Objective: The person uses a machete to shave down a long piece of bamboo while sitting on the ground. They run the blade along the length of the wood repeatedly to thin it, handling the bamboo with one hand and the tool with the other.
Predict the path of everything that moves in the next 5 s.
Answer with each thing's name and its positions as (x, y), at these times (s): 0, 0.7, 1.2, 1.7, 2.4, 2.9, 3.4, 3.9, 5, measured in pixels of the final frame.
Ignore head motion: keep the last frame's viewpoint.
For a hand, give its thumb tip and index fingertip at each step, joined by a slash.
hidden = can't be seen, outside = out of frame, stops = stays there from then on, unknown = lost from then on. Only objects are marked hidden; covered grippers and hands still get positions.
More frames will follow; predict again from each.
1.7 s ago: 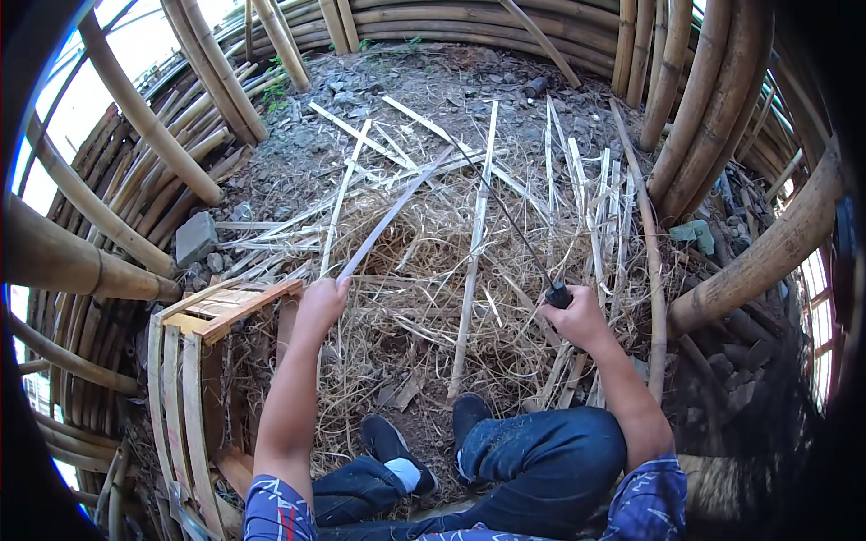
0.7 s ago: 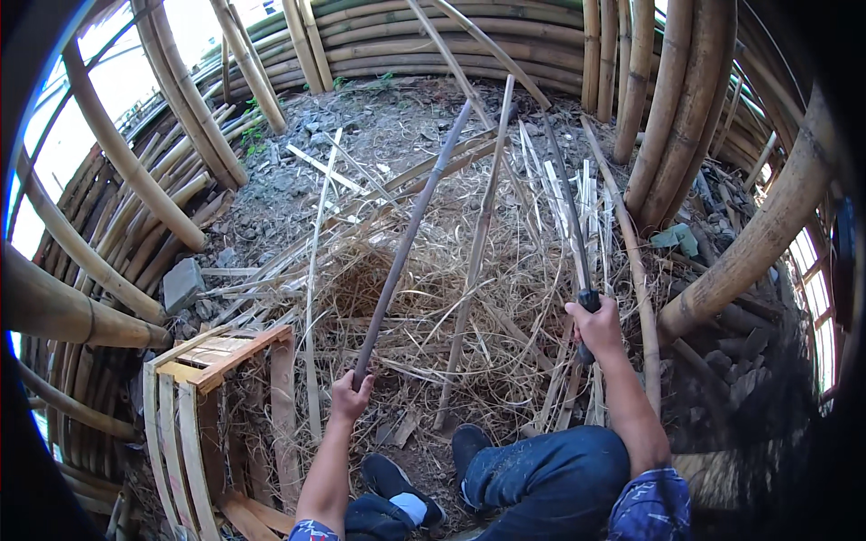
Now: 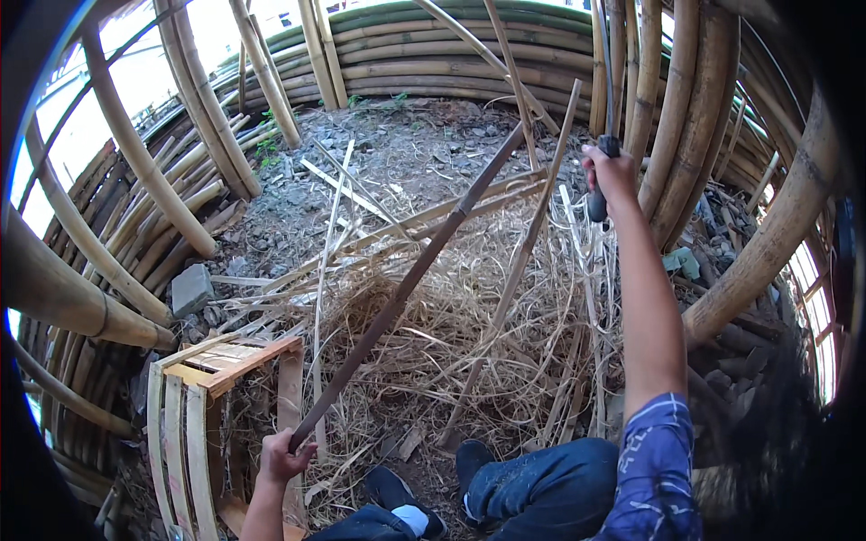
machete with black handle: (609, 95) (594, 93) (722, 161) (756, 351) (721, 302) (691, 256) (622, 264) (591, 268) (592, 279)
dark gray-brown bamboo strip: (413, 277) (432, 307) (333, 281) (395, 264) (384, 320) stops
wide pale bamboo slat: (518, 88) (575, 94) (684, 169) (686, 298) (644, 296) (639, 273) (217, 294) (429, 483) (422, 410)
narrow pale bamboo strip: (521, 260) (537, 284) (544, 315) (493, 334) stops
left hand: (319, 443)/(294, 446) (294, 483)/(267, 484) (263, 431)/(255, 439) (365, 352)/(338, 313) unknown
right hand: (583, 143)/(585, 156) (565, 123)/(576, 136) (655, 186)/(657, 184) (689, 312)/(693, 294) (614, 306)/(620, 280) (590, 287)/(595, 265) (571, 315)/(574, 307) (561, 344)/(555, 340) (570, 350)/(563, 347)

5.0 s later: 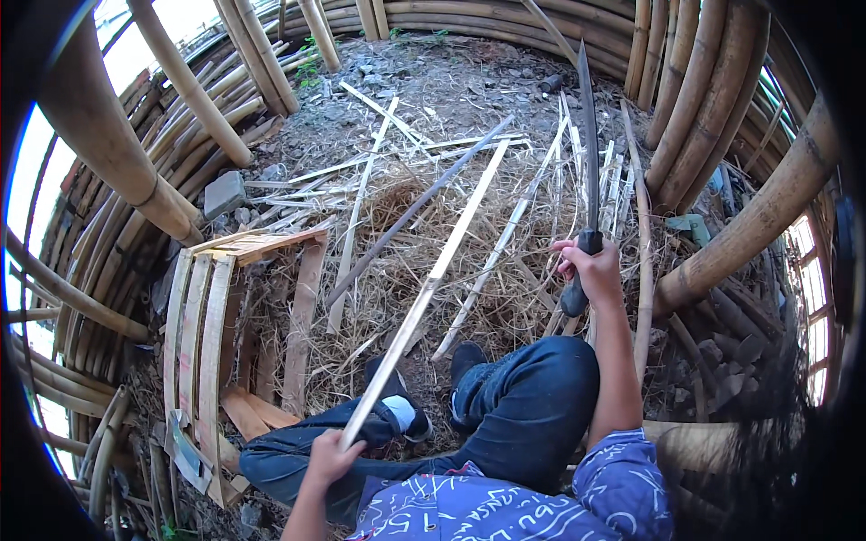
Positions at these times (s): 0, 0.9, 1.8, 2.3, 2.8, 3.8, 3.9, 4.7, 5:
machete with black handle: (591, 183) (440, 206) (465, 212) (466, 195) (463, 198) (434, 299) (429, 290) (432, 266) (427, 277)
wide pale bamboo slat: (430, 287) (402, 184) (413, 268) (417, 240) (424, 240) (420, 289) (411, 290) (398, 292) (383, 289)
left hand: (363, 442)/(349, 442) (372, 347)/(367, 361) (332, 415)/(324, 398) (383, 356)/(363, 342) (377, 363)/(361, 344) (434, 410)/(430, 418) (420, 409)/(411, 414) (408, 395)/(414, 387) (384, 385)/(378, 368)
right hand: (567, 243)/(562, 241) (522, 284)/(522, 274) (515, 293)/(520, 290) (518, 289)/(523, 289) (521, 288)/(531, 288) (518, 320)/(517, 307) (516, 319)/(516, 307) (506, 308)/(506, 302) (503, 315)/(504, 306)

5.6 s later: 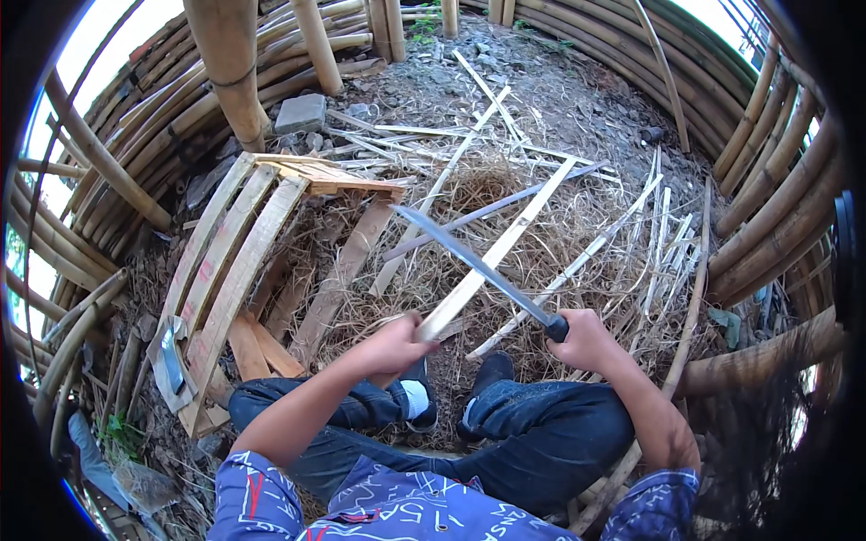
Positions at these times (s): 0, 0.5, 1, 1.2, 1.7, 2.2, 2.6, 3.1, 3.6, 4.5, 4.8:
machete with black handle: (480, 268) (443, 272) (527, 257) (542, 231) (537, 233) (536, 234) (533, 234) (527, 239) (448, 286) (470, 283) (448, 306)
wide pale bamboo slat: (490, 260) (521, 291) (534, 312) (534, 311) (528, 316) (528, 317) (530, 317) (528, 317) (515, 300) (533, 309) (517, 321)
left hand: (439, 342)/(424, 329) (424, 405)/(456, 394) (473, 409)/(479, 411) (404, 340)/(403, 356) (464, 396)/(455, 406) (472, 397)/(466, 403) (373, 330)/(360, 314) (496, 382)/(526, 391) (473, 392)/(466, 386) (452, 426)/(458, 410) (448, 434)/(454, 419)
right hand: (552, 339)/(554, 328) (521, 339)/(522, 331) (519, 307)/(530, 318) (533, 312)/(545, 310) (531, 311)/(540, 309) (532, 313)/(540, 311) (531, 314)/(543, 313) (528, 316)/(537, 316) (534, 349)/(535, 337) (545, 353)/(546, 344) (540, 365)/(540, 358)

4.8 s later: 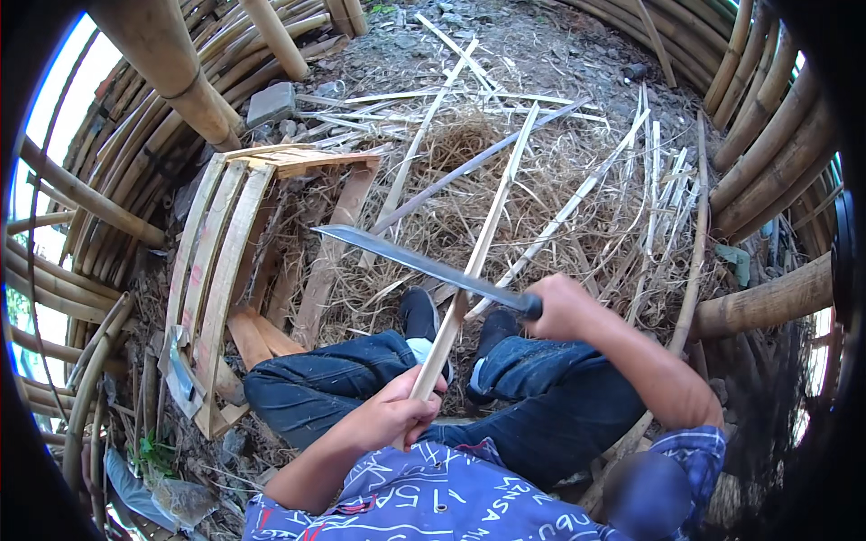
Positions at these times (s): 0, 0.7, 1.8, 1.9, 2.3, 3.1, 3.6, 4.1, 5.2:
machete with black handle: (430, 266) (419, 290) (423, 282) (400, 299) (386, 329) (440, 268) (448, 256) (434, 269) (489, 220)
left hand: (439, 401)/(446, 384) (435, 409)/(442, 392) (443, 411)/(448, 393) (439, 415)/(444, 396) (437, 429)/(440, 409) (432, 444)/(435, 423) (420, 433)/(426, 412) (418, 437)/(425, 416) (407, 466)/(414, 440)
right hand: (534, 317)/(534, 310) (528, 331)/(526, 317) (534, 321)/(535, 314) (517, 347)/(515, 336) (522, 343)/(517, 332) (550, 307)/(546, 297) (541, 317)/(538, 307) (533, 326)/(528, 315) (569, 282)/(564, 274)

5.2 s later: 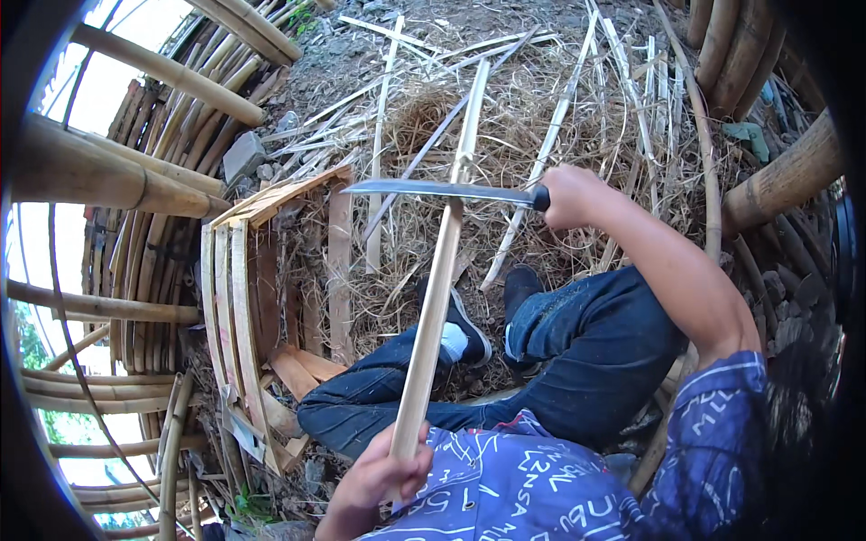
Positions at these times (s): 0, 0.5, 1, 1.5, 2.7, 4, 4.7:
machete with black handle: (447, 191) (450, 194) (420, 236) (460, 193) (383, 348) (421, 219) (411, 208)
wide pale bamboo slat: (442, 264) (439, 276) (425, 275) (425, 282) (437, 288) (431, 295) (384, 288)
left hand: (418, 465)/(426, 436) (421, 466)/(428, 436) (409, 463)/(417, 436) (409, 461)/(416, 435) (443, 434)/(445, 420) (426, 446)/(429, 432) (358, 435)/(365, 416)
right hand: (554, 222)/(548, 214) (548, 226)/(547, 218) (540, 238)/(537, 228) (558, 221)/(562, 213) (509, 339)/(507, 325) (511, 263)/(512, 255) (475, 277)/(478, 272)

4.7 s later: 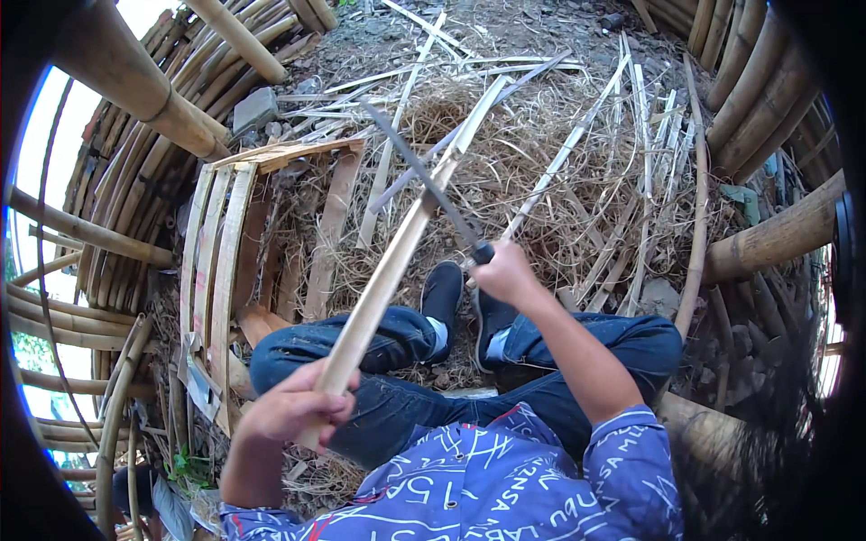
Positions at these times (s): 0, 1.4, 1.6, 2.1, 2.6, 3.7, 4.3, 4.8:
machete with black handle: (433, 187) (425, 169) (422, 168) (394, 183) (372, 208) (436, 150) (411, 175) (390, 170)
wide pale bamboo slat: (403, 250) (379, 229) (377, 225) (385, 225) (387, 216) (398, 203) (388, 208) (391, 211)
left hand: (344, 396)/(352, 379) (325, 364)/(338, 356) (327, 368)/(338, 361) (326, 377)/(336, 365) (325, 366)/(333, 351) (324, 345)/(331, 333) (316, 350)/(329, 336) (316, 350)/(332, 336)
right hand: (479, 267)/(482, 263) (475, 240)/(486, 242) (467, 248)/(478, 249) (456, 257)/(463, 255) (459, 259)/(463, 250) (490, 212)/(495, 207) (478, 231)/(483, 222) (475, 209)/(481, 202)

